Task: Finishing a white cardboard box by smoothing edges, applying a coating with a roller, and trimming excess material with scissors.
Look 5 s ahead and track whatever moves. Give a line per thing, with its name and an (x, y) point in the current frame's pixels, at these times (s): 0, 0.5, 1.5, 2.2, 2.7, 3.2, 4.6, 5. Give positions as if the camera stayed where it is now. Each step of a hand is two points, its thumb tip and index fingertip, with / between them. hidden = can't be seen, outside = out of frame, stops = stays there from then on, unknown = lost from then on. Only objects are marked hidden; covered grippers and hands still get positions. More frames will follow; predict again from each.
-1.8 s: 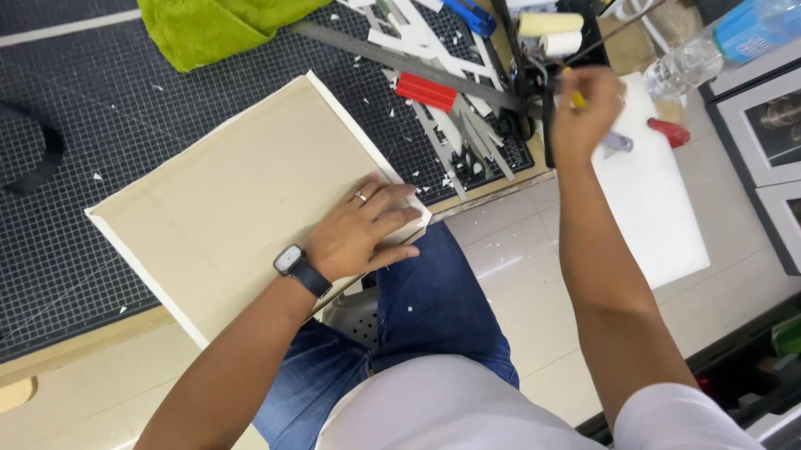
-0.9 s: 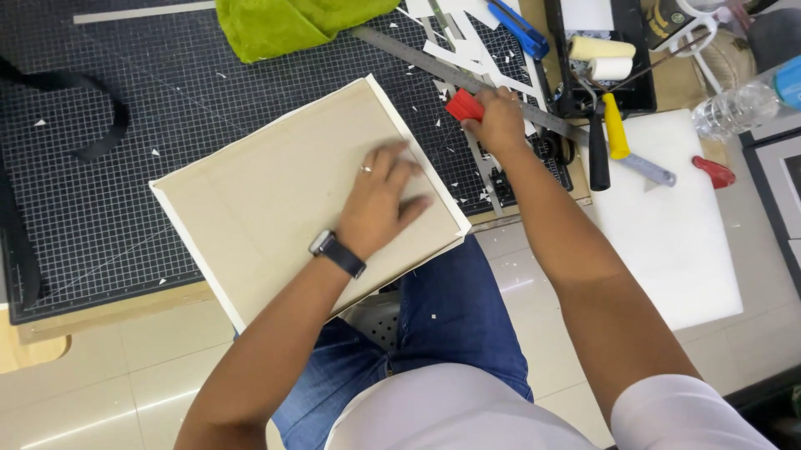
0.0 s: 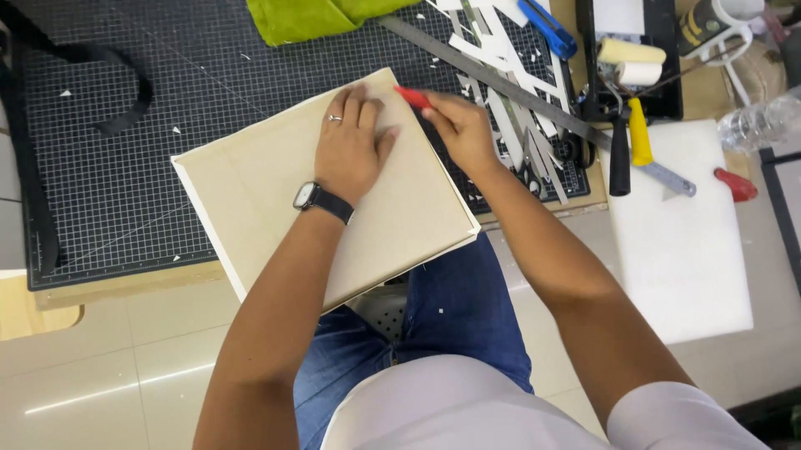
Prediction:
small roller with yellow handle: (636, 108) (636, 108) (660, 115) (668, 47) (667, 33) (658, 42) (678, 72) (673, 68)
red plastic squeegee: (417, 99) (507, 194) (494, 190) stops
left hand: (395, 134)/(379, 110) (398, 136)/(382, 115) (468, 176)/(440, 122) (469, 180)/(449, 118) (472, 178)/(451, 114) (471, 179)/(451, 115) (469, 180)/(446, 120) (468, 177)/(445, 120)
right hand: (422, 116)/(419, 105) (510, 207)/(513, 185) (646, 138)/(671, 105) (667, 60)/(678, 44) (670, 41)/(674, 34) (661, 47)/(667, 38) (677, 86)/(688, 81) (671, 82)/(681, 73)

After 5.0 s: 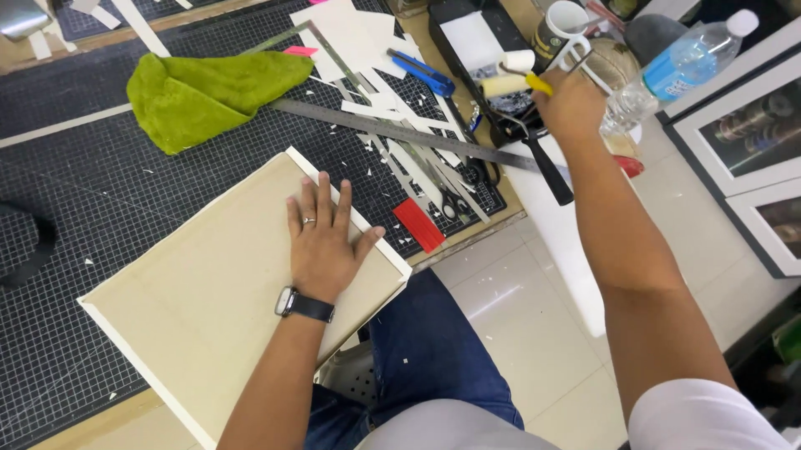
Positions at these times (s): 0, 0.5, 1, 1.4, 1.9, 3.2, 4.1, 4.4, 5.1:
small roller with yellow handle: (536, 81) (539, 97) (495, 138) (424, 254) (350, 192) (358, 200) (408, 252) (393, 245) (453, 289)
left hand: (381, 228)/(346, 181) (381, 229)/(346, 180) (380, 231)/(343, 179) (343, 172)/(302, 125) (262, 107)/(285, 110) (226, 109)/(262, 103) (270, 114)/(291, 94) (352, 154)/(350, 121) (365, 234)/(365, 148)
right hand: (538, 93)/(544, 83) (534, 97)/(544, 88) (508, 162)/(510, 130) (446, 279)/(435, 247) (366, 211)/(361, 186) (374, 223)/(365, 198) (429, 274)/(418, 242) (415, 270)/(403, 239) (477, 316)/(463, 282)

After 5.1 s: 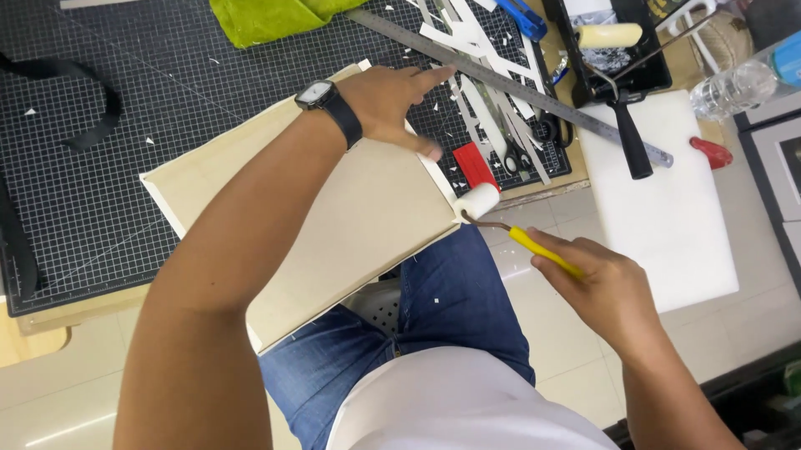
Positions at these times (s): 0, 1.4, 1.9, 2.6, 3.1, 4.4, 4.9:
small roller with yellow handle: (517, 234) (520, 217) (523, 233) (493, 203) (669, 105) (631, 85) (631, 85)
red plastic squeegee: (474, 169) (474, 169) (474, 169) (474, 169) hidden (469, 177) (448, 173)
green cloth: (278, 15) (278, 15) (278, 15) (278, 15) (278, 15) (278, 15) outside
left hand: (439, 159)/(454, 70) (413, 203)/(483, 110) (414, 204)/(481, 111) (408, 192)/(472, 93) (453, 242)/(493, 153) (285, 26)/outside (277, 24)/outside
right hand: (536, 264)/(530, 228) (539, 253)/(536, 214) (545, 259)/(536, 226) (517, 233)/(513, 199) (671, 130)/(683, 108) (474, 176)/(474, 155) (453, 185)/(456, 175)

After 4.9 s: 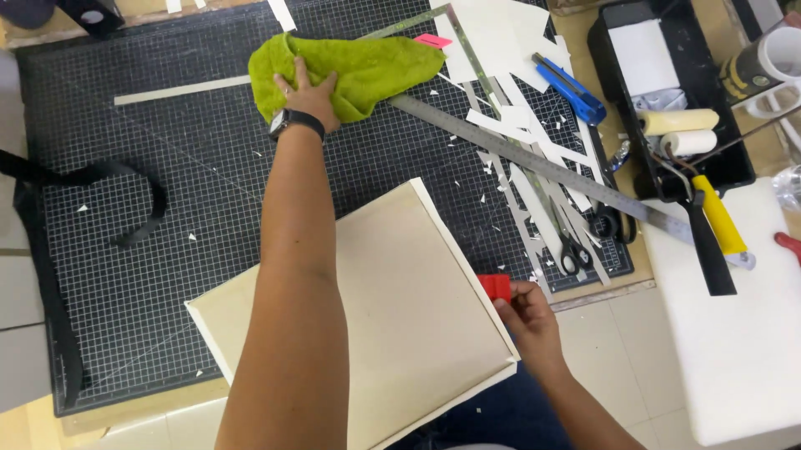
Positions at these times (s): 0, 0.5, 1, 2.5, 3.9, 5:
beige cardboard panel with white edges: (353, 325) (353, 325) (353, 325) (353, 325) (345, 328) (338, 361)
red plastic squeegee: (494, 289) (502, 293) (506, 325) (487, 307) (561, 327) (436, 260)
green cloth: (335, 75) (319, 56) (293, 124) stops
left hand: (322, 118)/(333, 71) (286, 71)/(291, 62) (402, 254)/(407, 234) (405, 247)/(478, 237) (338, 267)/(336, 219) (393, 268)/(424, 260)
right hand: (500, 303)/(503, 289) (505, 313)/(510, 298) (507, 334)/(502, 325) (522, 327)/(503, 320) (568, 346)/(570, 331) (470, 297)/(449, 268)

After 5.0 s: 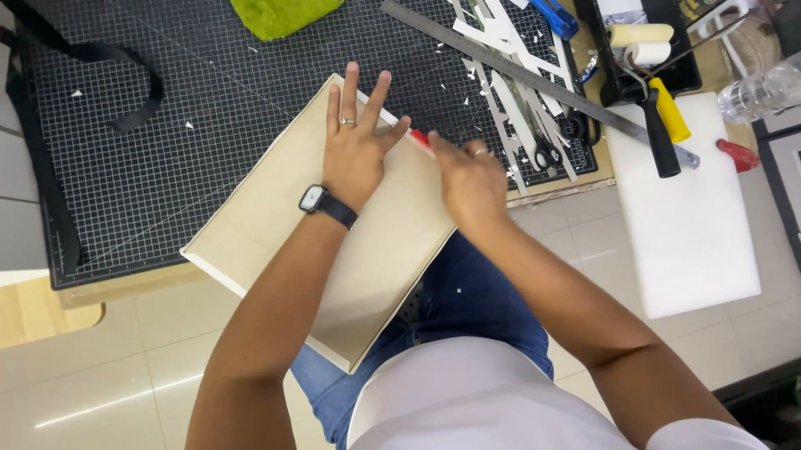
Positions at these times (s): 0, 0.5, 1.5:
red plastic squeegee: (423, 140) (426, 150) (418, 195)
right hand: (455, 162)/(435, 132) (454, 175)/(435, 148) (442, 213)/(426, 179)

